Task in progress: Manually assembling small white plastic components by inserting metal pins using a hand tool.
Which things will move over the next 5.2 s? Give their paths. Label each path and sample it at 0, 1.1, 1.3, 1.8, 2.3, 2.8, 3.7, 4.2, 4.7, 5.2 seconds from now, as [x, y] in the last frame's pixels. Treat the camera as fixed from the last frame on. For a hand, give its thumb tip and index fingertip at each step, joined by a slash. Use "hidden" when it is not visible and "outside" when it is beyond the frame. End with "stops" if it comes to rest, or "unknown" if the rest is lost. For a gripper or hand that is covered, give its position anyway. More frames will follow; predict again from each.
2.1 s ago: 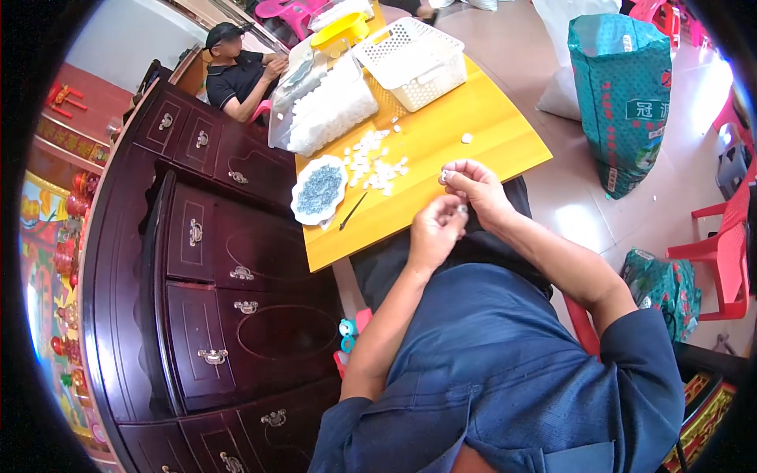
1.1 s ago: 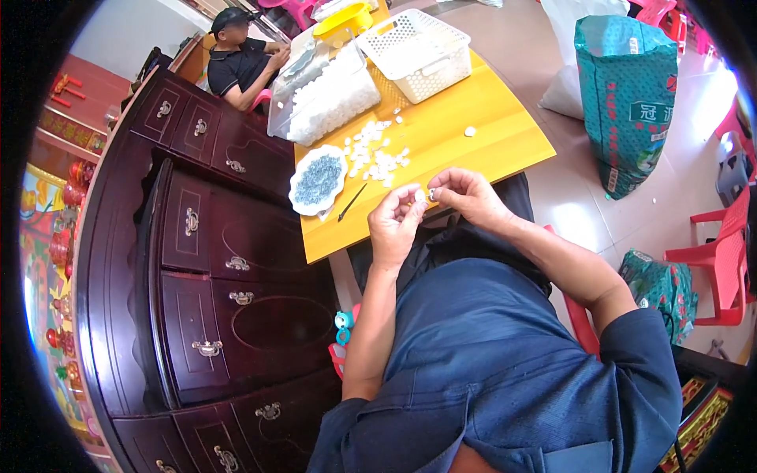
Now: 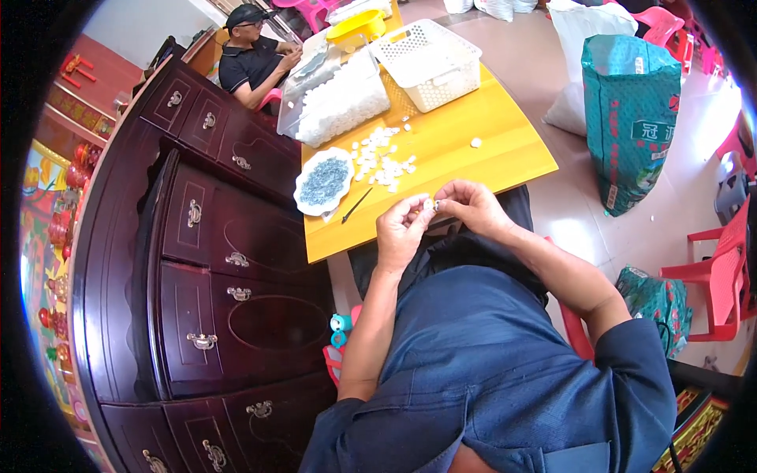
white plastic base with metal pins: [438, 205] [429, 213] [432, 215] [430, 215] [429, 213] [453, 182] [488, 137] [484, 138] [477, 140] [477, 140]
left hand: [430, 209]/[426, 198] [437, 218]/[429, 198] [439, 219]/[433, 203] [437, 215]/[434, 203] [434, 213]/[432, 201] [431, 172]/[414, 145] [461, 177]/[434, 147] [416, 195]/[407, 168] [427, 193]/[423, 179] [426, 192]/[422, 192]
right hand: [439, 205]/[436, 202] [438, 205]/[432, 207] [438, 204]/[430, 210] [438, 206]/[433, 214] [436, 205]/[432, 217] [480, 145]/[484, 147] [494, 135]/[496, 134] [492, 136]/[496, 134] [486, 151]/[483, 138] [478, 165]/[476, 159]

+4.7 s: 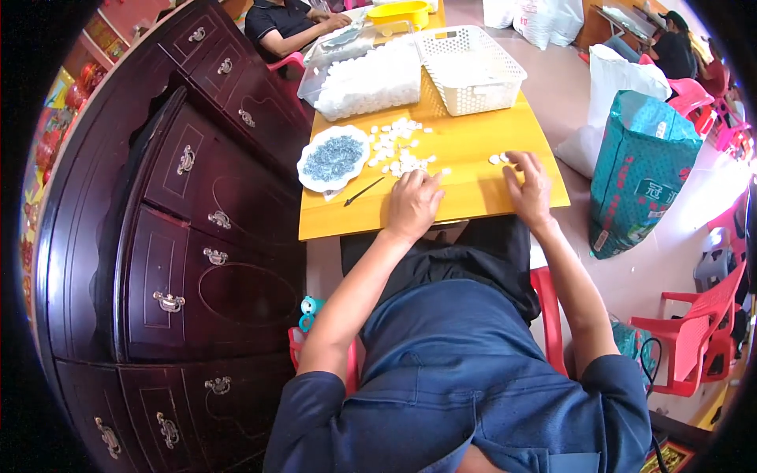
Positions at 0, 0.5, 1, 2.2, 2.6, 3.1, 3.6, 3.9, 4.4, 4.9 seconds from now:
white plastic base with metal pins: [446, 171] [446, 171] [447, 169] [439, 204] [433, 216] [430, 221] [431, 221] [431, 222] [431, 221] [440, 202]
left hand: [439, 195]/[439, 181] [437, 194]/[433, 193] [402, 203]/[400, 206] [414, 208]/[410, 204] [423, 214]/[420, 209] [422, 217]/[418, 212] [424, 217]/[420, 209] [425, 219]/[422, 211] [426, 219]/[425, 206] [403, 168]/[398, 167]
right hand: [507, 169]/[508, 156] [496, 181]/[496, 174] [455, 169]/[455, 164] [445, 202]/[442, 198] [438, 213]/[433, 215] [435, 219]/[432, 208] [436, 218]/[438, 208] [437, 222]/[440, 213] [437, 220]/[442, 212] [442, 202]/[442, 199]

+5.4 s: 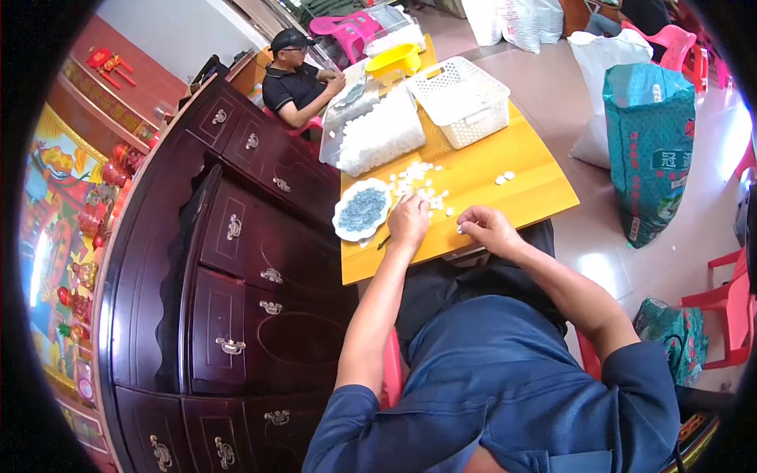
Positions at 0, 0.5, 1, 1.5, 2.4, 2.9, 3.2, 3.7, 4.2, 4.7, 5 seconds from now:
white plastic base with metal pins: [460, 228] [473, 228] [459, 238] [458, 242] [460, 240] [457, 245] stops
small white plastic cap: hidden [430, 220] [440, 241] [447, 241] [440, 242] [444, 243] [448, 244] [450, 246] stops
left hand: [426, 203]/[424, 203] [433, 225]/[434, 222] [438, 237]/[443, 234] [447, 244]/[447, 235] [440, 240]/[441, 236] [446, 247]/[445, 235] [450, 248]/[448, 234] [452, 250]/[452, 236] unknown
right hand: [464, 228]/[462, 225] [474, 225]/[473, 225] [462, 236]/[459, 236] [461, 240]/[458, 238] [462, 237]/[459, 234] [460, 243]/[458, 237] stops

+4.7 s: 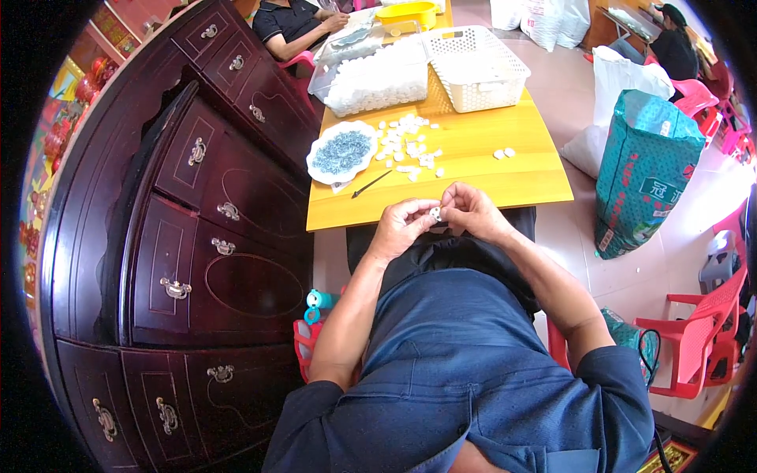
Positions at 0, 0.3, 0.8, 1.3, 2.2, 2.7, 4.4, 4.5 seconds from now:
white plastic base with metal pins: [438, 215] [437, 215] [435, 213] [434, 212] [435, 213] [432, 211] [499, 168] [501, 168]
right hand: [441, 213]/[443, 206] [441, 211]/[444, 207] [438, 210]/[442, 204] [441, 204]/[444, 202] [442, 204]/[443, 205] [439, 205]/[441, 203] [497, 170]/[498, 167] [500, 169]/[501, 165]

